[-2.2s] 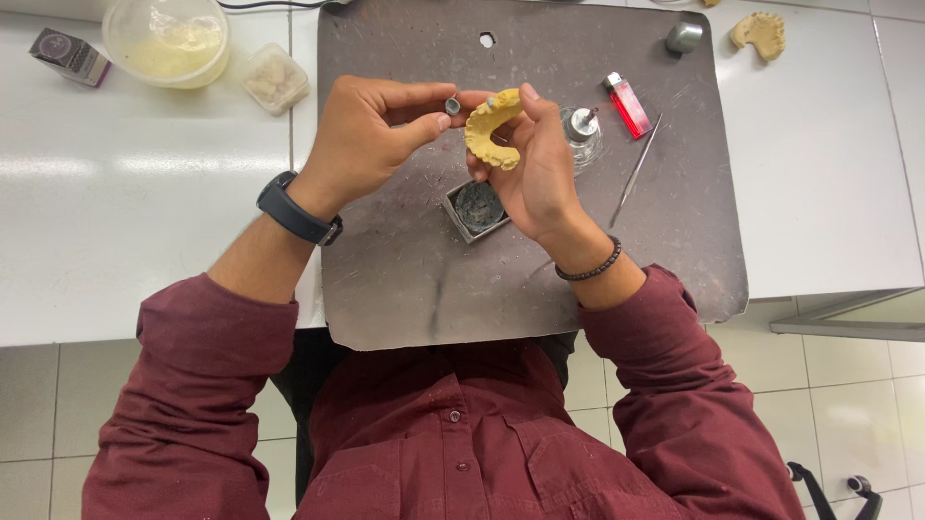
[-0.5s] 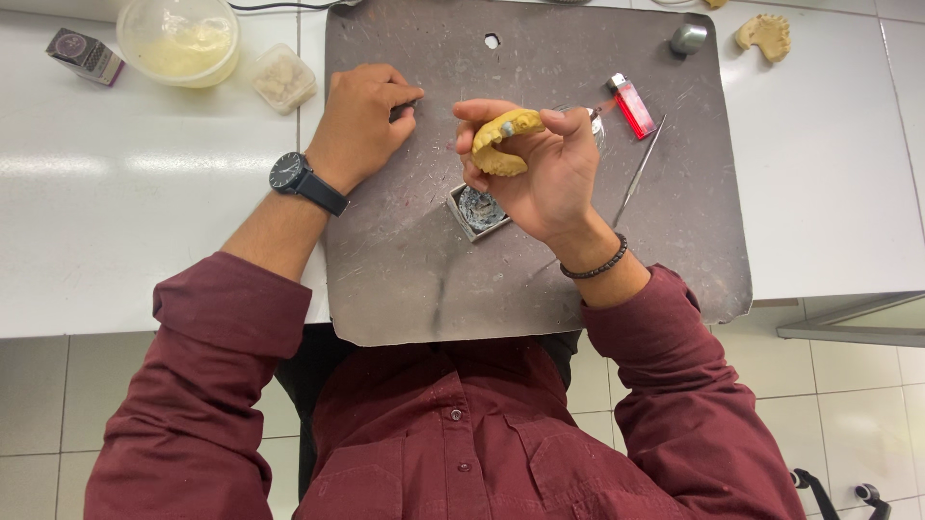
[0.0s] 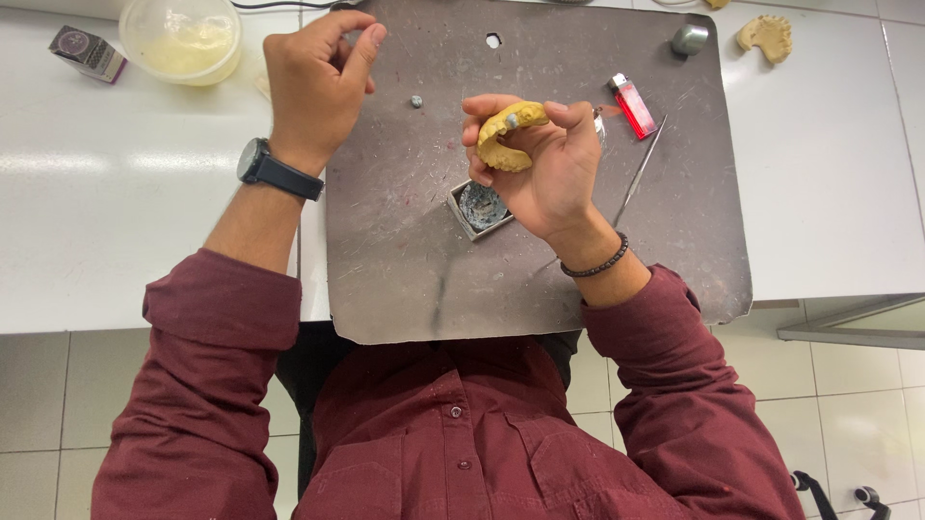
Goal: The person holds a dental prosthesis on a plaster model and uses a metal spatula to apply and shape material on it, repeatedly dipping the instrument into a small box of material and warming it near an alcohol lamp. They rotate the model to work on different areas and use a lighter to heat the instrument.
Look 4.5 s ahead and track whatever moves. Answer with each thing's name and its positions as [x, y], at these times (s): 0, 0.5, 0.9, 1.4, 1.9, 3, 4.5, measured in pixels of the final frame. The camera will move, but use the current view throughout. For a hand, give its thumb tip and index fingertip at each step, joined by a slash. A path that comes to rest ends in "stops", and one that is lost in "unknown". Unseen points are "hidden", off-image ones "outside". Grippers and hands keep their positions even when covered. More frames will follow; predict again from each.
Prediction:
yellow plaster dental arch model with gray wax tooth: [504, 133] [503, 134] [493, 128] [413, 53] [363, 57] [347, 78] [342, 71]
small gray wax crown: [416, 101] [416, 101] [416, 101] [416, 101] [416, 101] hidden [441, 106]
left hand: [377, 37]/[378, 32] [433, 93]/[429, 88] [424, 77]/[432, 52] [414, 49]/[410, 23] [361, 47]/[371, 22] outside/[353, 50] outside/[350, 50]
right hand: [558, 100]/[471, 104] [554, 100]/[470, 110] [544, 98]/[479, 88] [489, 112]/[499, 70] [673, 141]/[677, 152] [402, 115]/[411, 96] [490, 122]/[452, 95]

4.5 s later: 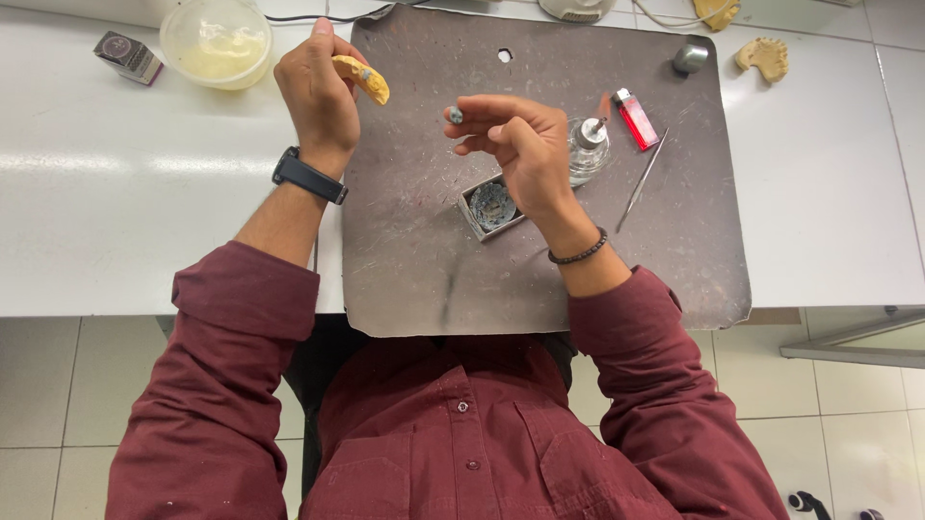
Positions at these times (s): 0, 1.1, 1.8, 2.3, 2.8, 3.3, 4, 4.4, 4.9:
small gray wax crown: [454, 114] [454, 111] [468, 135] [472, 116] [434, 103] [420, 78] [537, 147] [532, 136] [526, 129]
right hand: [499, 129]/[465, 103] [459, 126]/[451, 100] [485, 130]/[455, 136] [489, 113]/[466, 118] [428, 105]/[429, 89] [420, 76]/[410, 63] [554, 163]/[552, 143] [553, 148]/[539, 126] [544, 143]/[538, 124]

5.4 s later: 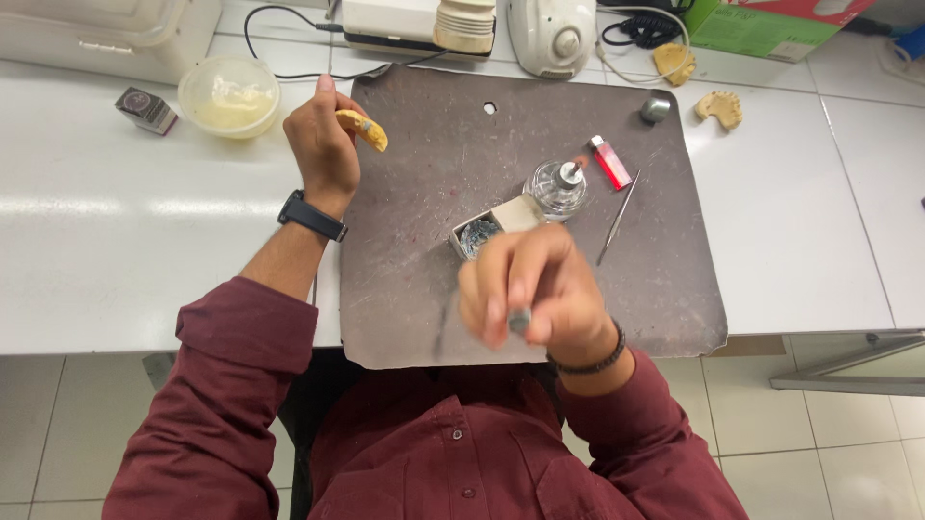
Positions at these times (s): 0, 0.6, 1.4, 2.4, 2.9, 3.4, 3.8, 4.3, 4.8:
yellow plaster dental arch model with gray wax tooth: [364, 129] [360, 128] [411, 158] [421, 166] stops
small gray wax crown: [519, 319] [515, 349] [515, 233] [458, 165] [447, 156] [446, 149] [434, 138] [428, 135] [444, 146]
metal wax spatula: [619, 217] [619, 217] [619, 217] [619, 217] [639, 207] [635, 218] [668, 304] [664, 309] [750, 206]
left hand: [319, 61]/[368, 116] [316, 64]/[365, 117] [441, 150]/[421, 148] [457, 174]/[463, 148] [448, 165]/[446, 150] [443, 156]/[444, 142] [428, 144]/[427, 133] [423, 141]/[423, 132] [445, 157]/[442, 140]
right hand: [544, 339]/[528, 309] [540, 359]/[519, 324] [532, 241]/[521, 221] [578, 184]/[592, 179] [640, 228]/[640, 207] [655, 212]/[657, 204] [676, 273]/[685, 260] [671, 315]/[665, 305] [735, 186]/[748, 178]

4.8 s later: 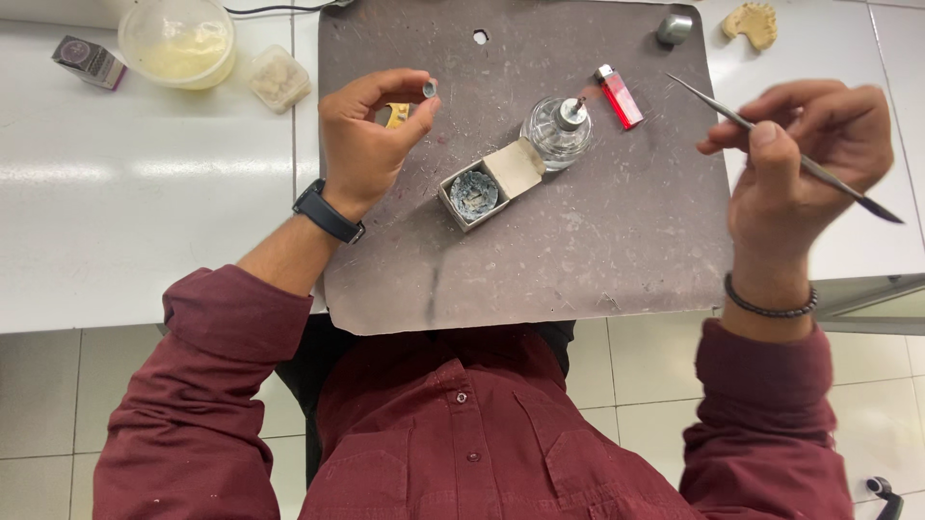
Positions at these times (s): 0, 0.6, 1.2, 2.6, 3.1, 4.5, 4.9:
yellow plaster dental arch model with gray wax tooth: [397, 114] [397, 114] [397, 114] [397, 114] [397, 114] [400, 72] [392, 70]
metal wax spatula: [782, 146] [514, 115] [523, 125] [717, 113] [655, 139] [670, 159] [736, 49]
left hand: [431, 102]/[427, 82] [428, 98]/[416, 75] [436, 103]/[434, 85] [414, 89]/[406, 73] [378, 42]/[383, 19] [385, 66]/[400, 56] [438, 97]/[394, 46]
right hand: [762, 121]/[778, 110] [474, 102]/[477, 93] [468, 102]/[483, 101] [629, 109]/[654, 82] [651, 167]/[666, 160] [664, 160]/[655, 161] [781, 39]/[731, 27]

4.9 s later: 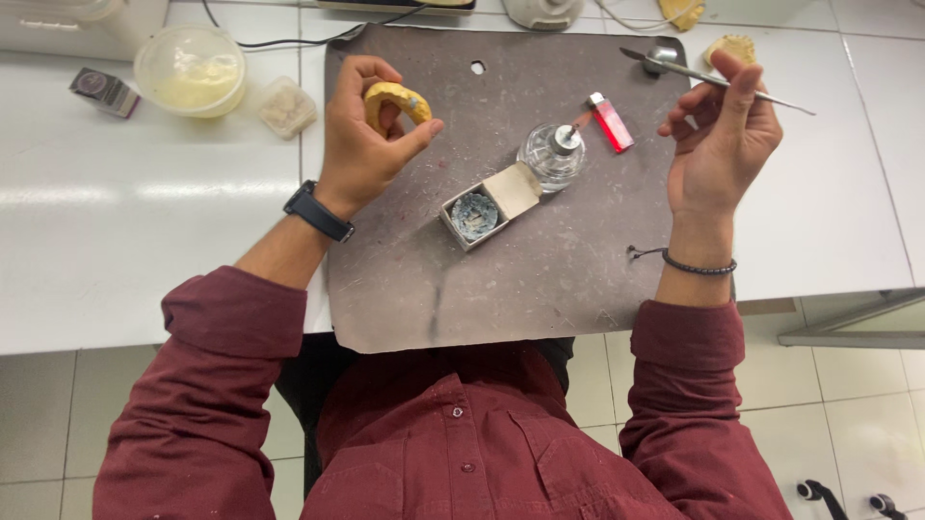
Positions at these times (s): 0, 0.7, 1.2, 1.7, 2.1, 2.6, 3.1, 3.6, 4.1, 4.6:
yellow plaster dental arch model with gray wax tooth: [397, 103] [398, 105] [402, 110] [402, 110] [404, 111] [389, 100] [387, 102] [386, 101] [404, 113] [412, 121]
metal wax spatula: [717, 81] [664, 148] [670, 150] [669, 151] [670, 152] [564, 231] [556, 224] [558, 221] [646, 189] [635, 195]
left hand: [438, 123]/[397, 78] [438, 124]/[421, 91] [440, 126]/[423, 97] [440, 124]/[419, 95] [440, 126]/[421, 98] [431, 110]/[408, 84] [436, 111]/[413, 85] [437, 113]/[422, 82] [445, 125]/[437, 101] [452, 137]/[447, 104]
right hand: [759, 70]/[712, 59] [651, 125]/[671, 130] [657, 128]/[674, 127] [661, 130]/[671, 127] [659, 130]/[669, 127] [516, 220]/[533, 219] [517, 211]/[541, 220] [520, 208]/[543, 216] [622, 157]/[630, 165] [615, 163]/[627, 169]

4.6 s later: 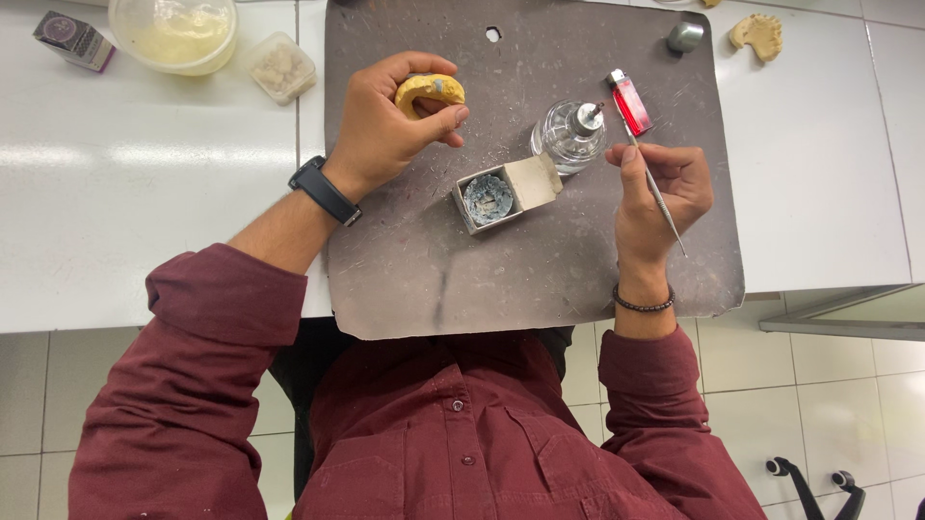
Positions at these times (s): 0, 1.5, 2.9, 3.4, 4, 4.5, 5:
yellow plaster dental arch model with gray wax tooth: [429, 91] [427, 91] [428, 89] [434, 95] [442, 106] stops
metal wax spatula: [650, 182] [631, 173] [563, 207] [628, 163] [552, 152] stops
left hand: [463, 110]/[459, 73] [461, 109]/[457, 80] [464, 109]/[458, 76] [468, 113]/[462, 86] [478, 124]/[472, 96] stops
right hand: [632, 146]/[644, 154] [615, 146]/[627, 145] [516, 191]/[541, 200] [567, 139]/[578, 136] [509, 112]/[531, 132] stops

